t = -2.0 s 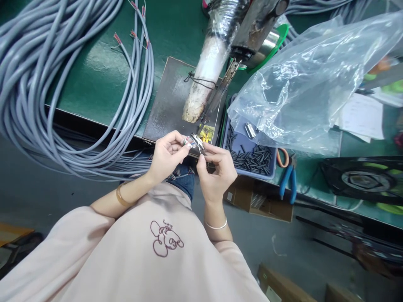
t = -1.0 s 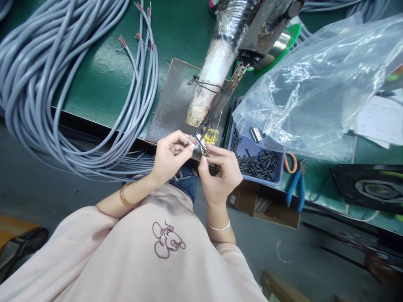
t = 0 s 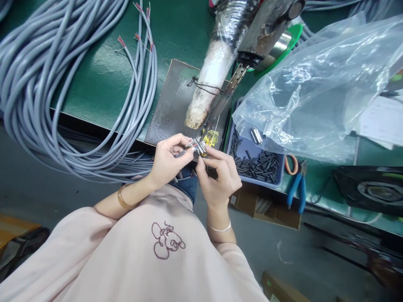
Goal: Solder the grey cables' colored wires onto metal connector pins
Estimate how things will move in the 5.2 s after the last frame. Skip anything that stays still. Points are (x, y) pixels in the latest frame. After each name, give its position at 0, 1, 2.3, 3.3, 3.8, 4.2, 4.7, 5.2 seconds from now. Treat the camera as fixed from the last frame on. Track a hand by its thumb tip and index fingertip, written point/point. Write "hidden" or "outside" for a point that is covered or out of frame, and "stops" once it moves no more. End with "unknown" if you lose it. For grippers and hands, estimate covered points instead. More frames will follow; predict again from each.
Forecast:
metal D-sub connector: (200, 147) (197, 150) (198, 140) (201, 149) (199, 157) (200, 156) (198, 146) (200, 140)
grey cable with colored wires: (185, 149) (183, 154) (184, 147) (185, 150) (184, 162) (185, 156) (185, 149) (187, 144)
left hand: (196, 152)/(189, 153) (198, 162)/(184, 158) (193, 149)/(184, 149) (191, 156)/(189, 149) (187, 167)/(188, 161) (193, 161)/(187, 156) (198, 154)/(184, 151) (197, 150)/(186, 146)
right hand: (199, 158)/(199, 163) (202, 160)/(202, 165) (201, 151)/(203, 159) (219, 157)/(216, 159) (201, 160)/(200, 165) (240, 169)/(248, 163) (202, 158)/(201, 164) (202, 152)/(203, 161)

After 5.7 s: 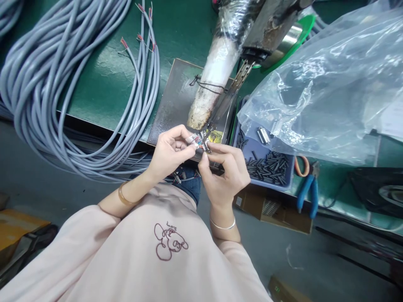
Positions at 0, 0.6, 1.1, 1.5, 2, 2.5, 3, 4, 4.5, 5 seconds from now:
metal D-sub connector: (205, 142) (204, 142) (205, 141) (203, 143) (209, 163) (206, 173) (202, 175) (196, 158) (201, 161) (205, 166)
grey cable with colored wires: (190, 143) (189, 148) (189, 147) (190, 146) (191, 163) (188, 167) (186, 167) (187, 172) (189, 172) (186, 177)
left hand: (199, 149)/(188, 146) (199, 152)/(189, 151) (198, 149)/(191, 149) (198, 151)/(188, 148) (204, 161)/(192, 160) (203, 169)/(195, 165) (199, 175)/(190, 165) (197, 178)/(187, 173) (199, 177)/(197, 173) (198, 178)/(201, 178)
right hand: (204, 153)/(205, 162) (204, 153)/(205, 164) (203, 149)/(205, 159) (202, 153)/(203, 162) (208, 164)/(209, 172) (210, 165)/(215, 173) (207, 169)/(211, 176) (226, 168)/(221, 173) (202, 173)/(199, 177) (207, 166)/(205, 158)

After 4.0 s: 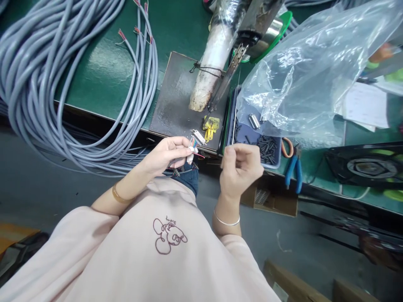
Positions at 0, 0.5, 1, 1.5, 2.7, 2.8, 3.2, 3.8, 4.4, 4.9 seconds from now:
metal D-sub connector: (199, 138) (202, 143) (206, 148) (207, 146) (202, 128) (202, 126) (203, 123) stops
grey cable with colored wires: (191, 152) (191, 154) (189, 159) (189, 154) (189, 133) stops
thin silver solder wire: hidden hidden hidden hidden (220, 107) (220, 107) (219, 108) (217, 113) stops
left hand: (201, 154)/(190, 154) (201, 157)/(199, 154) (200, 159)/(203, 158) (201, 154)/(195, 154) (200, 134)/(192, 135) (200, 134)/(192, 134) (199, 129)/(192, 130) (199, 131)/(191, 132) (198, 132)/(191, 133) (198, 131)/(194, 130)
right hand: (226, 146)/(221, 152) (203, 154)/(201, 158) (208, 146)/(205, 142) (213, 144)/(209, 139) (206, 141)/(206, 146) (207, 140)/(206, 145) (206, 136)/(207, 141) (206, 136)/(207, 140) (205, 135)/(206, 139) (204, 133)/(205, 135)

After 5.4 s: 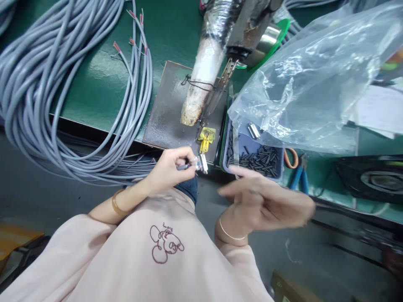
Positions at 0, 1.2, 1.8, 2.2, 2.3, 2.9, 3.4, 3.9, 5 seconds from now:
metal D-sub connector: (203, 164) (201, 173) (198, 173) (197, 178) (197, 179) (197, 166) (210, 163) (211, 169) (196, 155)
grey cable with colored wires: (186, 166) (186, 174) (183, 181) (186, 185) (184, 183) (179, 179) (180, 172) (184, 176) (183, 162)
left hand: (195, 166)/(190, 164) (202, 181)/(198, 177) (194, 189)/(190, 174) (191, 194)/(195, 170) (194, 189)/(195, 165) (191, 170)/(181, 167) (190, 174)/(190, 175) (190, 179)/(192, 182) (195, 168)/(184, 166)
right hand: (234, 174)/(223, 174) (211, 171)/(207, 177) (198, 180)/(197, 183) (191, 183)/(190, 188) (196, 182)/(193, 177) (202, 171)/(198, 165) (223, 168)/(219, 165) (197, 176)/(202, 186) (238, 188)/(247, 177)

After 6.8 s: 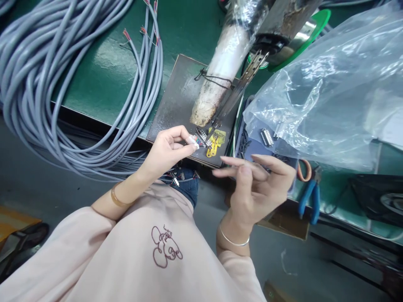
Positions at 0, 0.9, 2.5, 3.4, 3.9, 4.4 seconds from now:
metal D-sub connector: (203, 138) (205, 137) (206, 195) (195, 177) stops
grey cable with colored wires: (188, 143) (189, 141) (184, 198) hidden hidden hidden
metal D-sub connector: (267, 137) (267, 137) (267, 137) (267, 137) (263, 138) (312, 169)
left hand: (205, 148)/(187, 147) (199, 146)/(189, 144) (193, 205)/(191, 208) unknown
right hand: (240, 166)/(244, 159) (210, 147)/(209, 154) unknown

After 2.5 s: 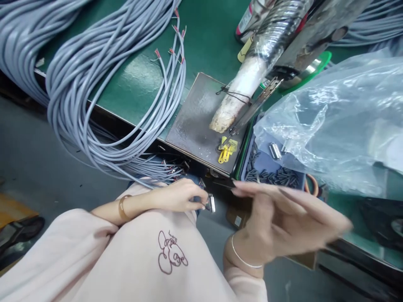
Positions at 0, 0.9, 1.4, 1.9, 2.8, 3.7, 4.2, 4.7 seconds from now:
metal D-sub connector: (212, 203) (202, 183) (202, 183) (202, 183) hidden hidden hidden hidden
metal D-sub connector: (275, 151) (275, 151) (273, 151) (323, 179) (254, 178) (246, 162) (240, 162) (234, 162)
grey cable with colored wires: hidden hidden hidden (183, 164) (198, 186) (210, 173) (209, 172) (209, 170)

